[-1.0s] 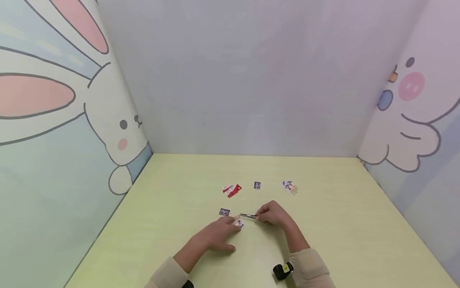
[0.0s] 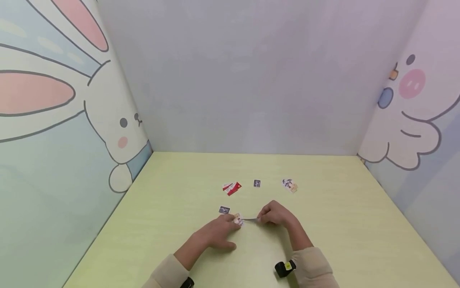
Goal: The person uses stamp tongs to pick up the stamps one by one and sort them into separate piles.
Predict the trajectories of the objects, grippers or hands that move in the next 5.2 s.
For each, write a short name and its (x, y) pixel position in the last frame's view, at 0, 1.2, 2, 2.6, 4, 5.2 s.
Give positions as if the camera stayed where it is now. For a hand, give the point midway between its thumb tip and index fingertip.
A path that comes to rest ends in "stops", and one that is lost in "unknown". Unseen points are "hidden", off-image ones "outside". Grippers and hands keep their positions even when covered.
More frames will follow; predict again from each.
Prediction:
metal stamp tongs: (251, 219) (257, 218) (269, 211) (279, 210) (307, 199) (310, 196)
white and beige patterned stamp: (239, 219) (243, 217) (257, 209) (266, 206) (296, 192) (295, 188)
left hand: (238, 241) (235, 236) (226, 232) stops
right hand: (260, 223) (266, 222) (280, 217) (290, 217) (317, 207) (319, 204)

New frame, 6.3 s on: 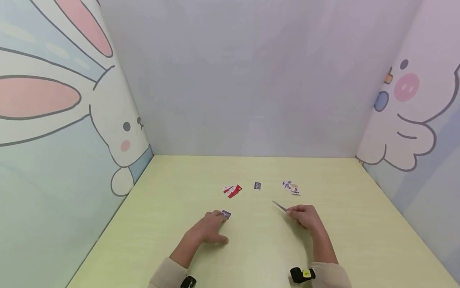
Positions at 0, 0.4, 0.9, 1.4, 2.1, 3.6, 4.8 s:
metal stamp tongs: (281, 206) (275, 209) (269, 210) (261, 212) (253, 213) (243, 215) (238, 215)
right hand: (290, 215) (283, 216) (277, 217) (270, 218) (261, 221) (249, 221) (244, 220)

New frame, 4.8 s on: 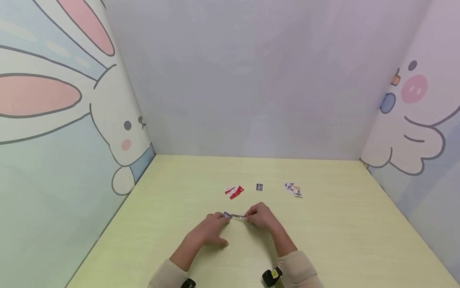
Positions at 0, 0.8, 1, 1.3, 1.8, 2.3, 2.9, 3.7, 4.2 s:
metal stamp tongs: (239, 217) (240, 218) (243, 216) (248, 216) (255, 212) (261, 207) (267, 199) (269, 196) (270, 196)
dark purple stamp: (227, 215) (229, 216) (231, 214) (235, 213) (242, 208) (250, 202) (257, 193) (259, 190) (259, 190)
left hand: (229, 236) (228, 236) (229, 235) (231, 234) (236, 234) (240, 231) (245, 226) (250, 221) (250, 221)
right hand: (246, 222) (248, 221) (250, 221) (255, 221) (262, 218) (269, 214) (275, 205) stops

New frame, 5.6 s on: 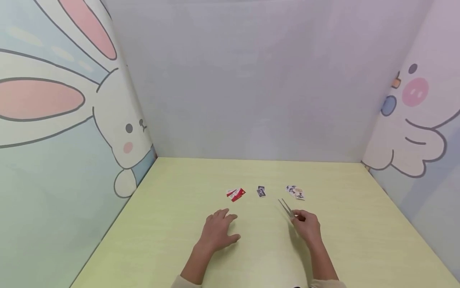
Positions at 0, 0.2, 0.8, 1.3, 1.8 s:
metal stamp tongs: (286, 208) (290, 209) (300, 213) (309, 214) (312, 215)
left hand: (238, 229) (235, 229) (228, 227) (222, 225) (215, 223)
right hand: (295, 220) (299, 221) (309, 224) (320, 226) (321, 226)

